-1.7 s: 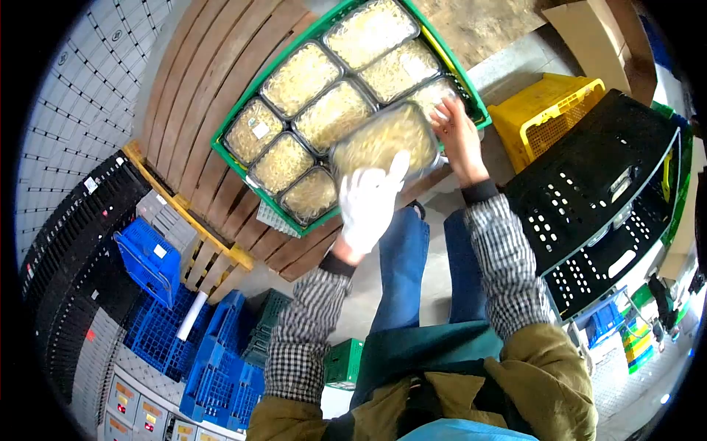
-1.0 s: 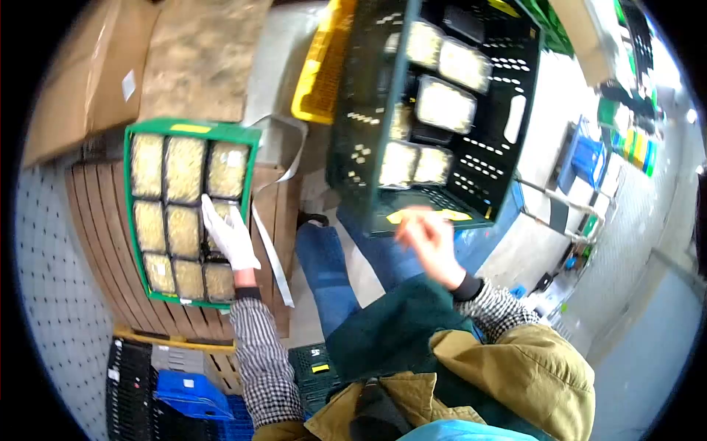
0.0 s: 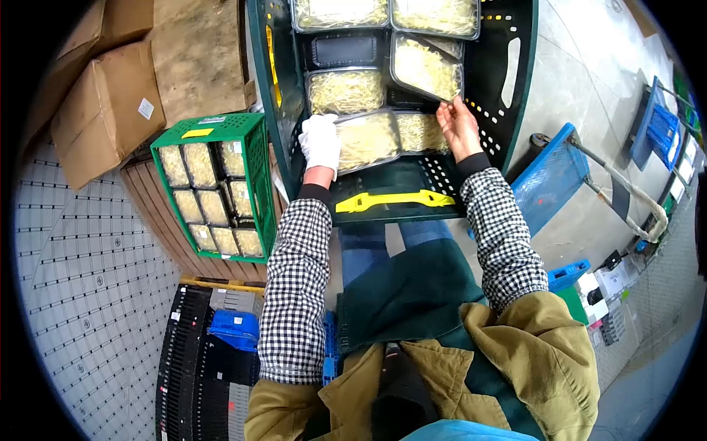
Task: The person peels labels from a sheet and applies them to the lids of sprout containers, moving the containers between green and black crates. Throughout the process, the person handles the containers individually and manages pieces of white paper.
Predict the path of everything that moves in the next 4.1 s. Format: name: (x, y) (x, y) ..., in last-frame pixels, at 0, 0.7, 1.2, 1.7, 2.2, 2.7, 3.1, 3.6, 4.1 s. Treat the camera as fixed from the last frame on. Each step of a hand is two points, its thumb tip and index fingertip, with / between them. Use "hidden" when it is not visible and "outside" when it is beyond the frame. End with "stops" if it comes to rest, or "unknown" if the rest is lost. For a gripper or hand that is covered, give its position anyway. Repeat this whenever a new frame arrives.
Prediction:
clear-lidded sprout container: (420, 131) (419, 136) (454, 136) (361, 169) (237, 231) (238, 209) stops
clear-lidded sprout container: (365, 141) (367, 141) (359, 126) (335, 142) (303, 166) (366, 117) (425, 129) (415, 135) (415, 135)
clear-lidded sprout container: (346, 92) (346, 92) (346, 92) (346, 92) (346, 92) (346, 92) (346, 92) (346, 93) (265, 185)
left hand: (331, 123)/(333, 120) (332, 137)/(335, 133) (326, 137)/(326, 132) (274, 179)/(293, 152) (231, 262)/(240, 246) (238, 233)/(230, 232) (297, 217)/(281, 201) (323, 191)/(315, 174) (264, 257)/(253, 245)
right hand: (457, 98)/(451, 98) (445, 123)/(453, 118) (502, 168)/(499, 173) (432, 188)/(446, 192) (332, 174)/(329, 167) (376, 121)/(394, 107) (450, 160)/(462, 147) (380, 106)/(390, 117) (356, 205)/(367, 221)

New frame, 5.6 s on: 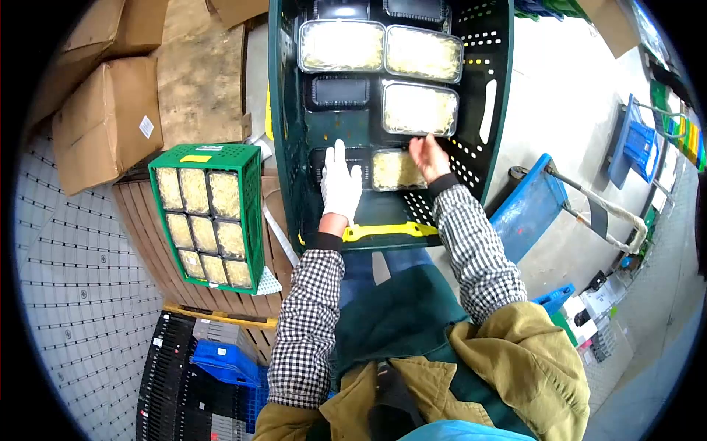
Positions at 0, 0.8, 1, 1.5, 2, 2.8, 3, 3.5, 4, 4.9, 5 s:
clear-lidded sprout container: (420, 109) (335, 125) (342, 132) (341, 131) (338, 130) hidden hidden hidden hidden hidden hidden
clear-lidded sprout container: (423, 53) (423, 53) (423, 53) (413, 60) (409, 64) (403, 66) (409, 67) (350, 68) (338, 71) stops
clear-lidded sprout container: hidden (419, 116) (419, 116) (419, 116) (419, 116) (419, 116) (419, 116) (419, 116) (413, 122) (413, 92) (413, 92)
clear-lidded sprout container: (340, 168) (340, 168) (340, 168) (340, 168) (343, 172) (353, 145) (345, 141) (339, 130) stops
clear-lidded sprout container: (415, 9) (415, 9) (415, 9) (415, 9) (388, 10) (408, 20) (408, 20) (408, 20) (408, 20) (409, 11) (408, 12)
left hand: (355, 168)/(338, 141) (346, 171)/(319, 157) (344, 169)/(316, 159) (338, 156)/(320, 144) (332, 170)/(318, 166) (326, 156)/(331, 141) (323, 154)/(328, 142) (325, 164)/(332, 155) (321, 168)/(329, 158) (342, 177)/(328, 174) (344, 180)/(330, 175)
right hand: (428, 134)/(421, 136) (346, 105)/(340, 95) (355, 108)/(349, 96) (408, 43)/(409, 41) (411, 21)/outside (421, 50)/(418, 33) (433, 48)/(424, 38) (386, 47)/(379, 40) (423, 106)/(417, 89) (431, 22)/(434, 15) (433, 14)/(440, 8)

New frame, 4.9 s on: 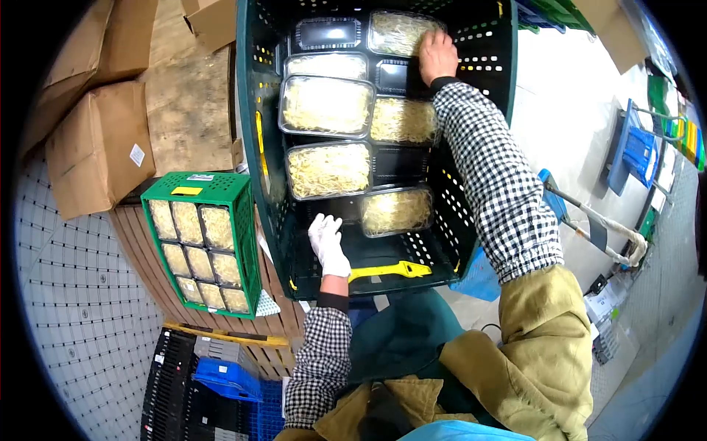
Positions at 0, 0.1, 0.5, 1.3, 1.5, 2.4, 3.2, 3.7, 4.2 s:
clear-lidded sprout container: (403, 34) (401, 34) (403, 38) (338, 53) (338, 53) (323, 51) (328, 58) stops
black sprout container: (400, 76) (400, 76) (400, 76) (400, 76) (406, 70) (405, 53) (366, 178) (380, 225) (379, 228)
clear plastic lid: hidden hidden hidden hidden hidden hidden (363, 175) (375, 217) (376, 219)
left hand: (334, 220)/(321, 214) (337, 222)/(323, 215) (333, 197)/(315, 177) (331, 158)/(316, 125) (331, 160)/(315, 127) (329, 75)/(311, 45) (314, 194)/(304, 166) (316, 236)/(309, 203) (342, 261)/(297, 222)
right hand: (427, 44)/(430, 36) (429, 34)/(436, 27) (439, 21)/(435, 8) (417, 83)/(402, 52) (418, 88)/(397, 49) (410, 30)/(418, 12) (425, 161)/(413, 147) (445, 210)/(446, 186) (434, 212)/(434, 192)

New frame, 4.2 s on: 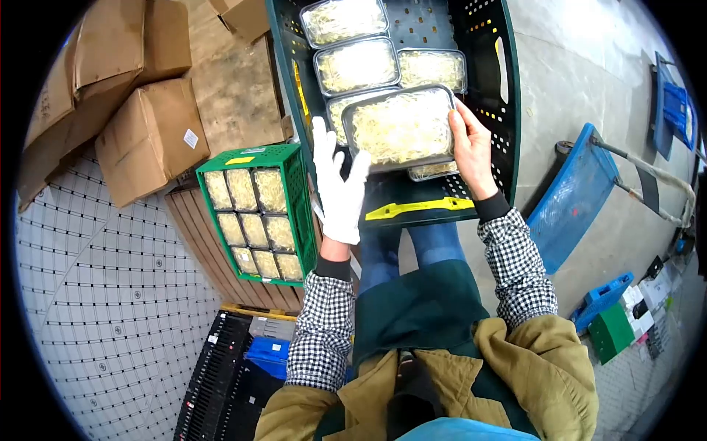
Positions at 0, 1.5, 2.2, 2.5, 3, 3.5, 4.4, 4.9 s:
black sprout container: (401, 128) (340, 212) (351, 202) (351, 199) (345, 205) (347, 200) (349, 199) (337, 210)
clear plastic lid: (401, 128) (338, 220) (243, 268) (312, 273) (309, 278) (313, 273) (306, 276) (300, 289)
left hand: (367, 156)/(326, 125) (360, 252)/(345, 209) (247, 248)/(252, 227) (312, 238)/(320, 223) (303, 239)/(313, 222) (310, 241)/(315, 222) (307, 238)/(315, 220) (296, 257)/(303, 236)
right hand: (451, 114)/(450, 100) (363, 238)/(361, 186) (370, 230)/(372, 174) (395, 202)/(383, 169) (347, 222)/(339, 217) (329, 229)/(329, 224) (470, 242)/(472, 239) (304, 281)/(298, 249)

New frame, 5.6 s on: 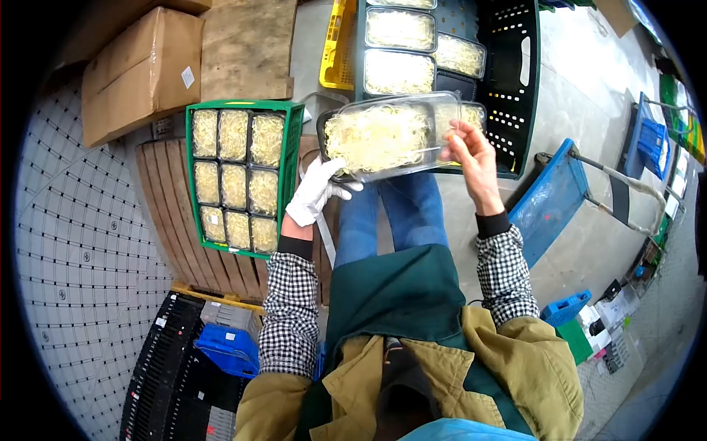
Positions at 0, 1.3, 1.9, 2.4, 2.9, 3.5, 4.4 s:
black sprout container: (376, 137) (382, 140) (382, 144) (382, 144) (387, 147) (473, 31) outside
clear plastic lid: (395, 136) (382, 140) (382, 144) (382, 144) (387, 147) (473, 31) outside
left hand: (341, 158)/(353, 154) (342, 163)/(348, 146) (336, 125)/(338, 113) (336, 132)/(326, 119) (348, 178)/(339, 176) (465, 69)/(435, 42) (446, 128)/(426, 106)
right hand: (456, 138)/(454, 121) (432, 123)/(434, 107) (430, 117)/(428, 111) (423, 117)/(422, 108) (435, 173)/(435, 156) (494, 52)/(483, 47) (468, 20)/(465, 25)

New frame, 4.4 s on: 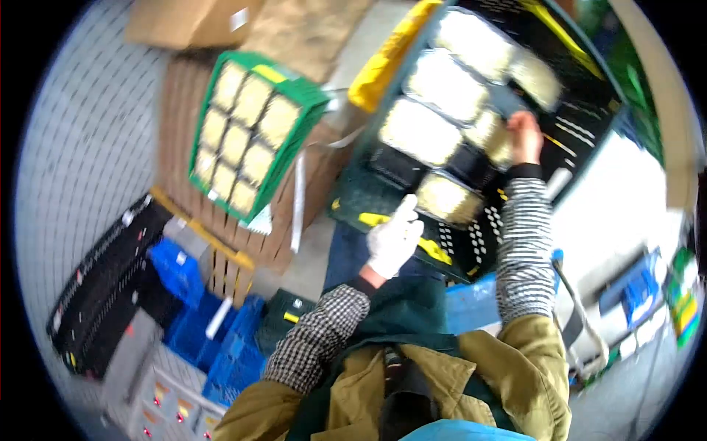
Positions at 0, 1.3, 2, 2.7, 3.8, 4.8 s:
clear-lidded sprout container: hidden (505, 184) (525, 110) (522, 121) hidden hidden
long white paper strip: (299, 182) (299, 182) (299, 182) (299, 182) (306, 177) (221, 357)
left hand: (418, 224)/(412, 196) (411, 217)/(410, 197) (411, 217)/(411, 197) (367, 290)/(350, 266) (312, 298)/(297, 288) (227, 391)/(210, 378)
right hand: (524, 115)/(517, 117) (524, 184)/(527, 173) (513, 134)/(517, 118) (404, 311)/(417, 290) (342, 139)/(351, 141) (207, 369)/(205, 362)

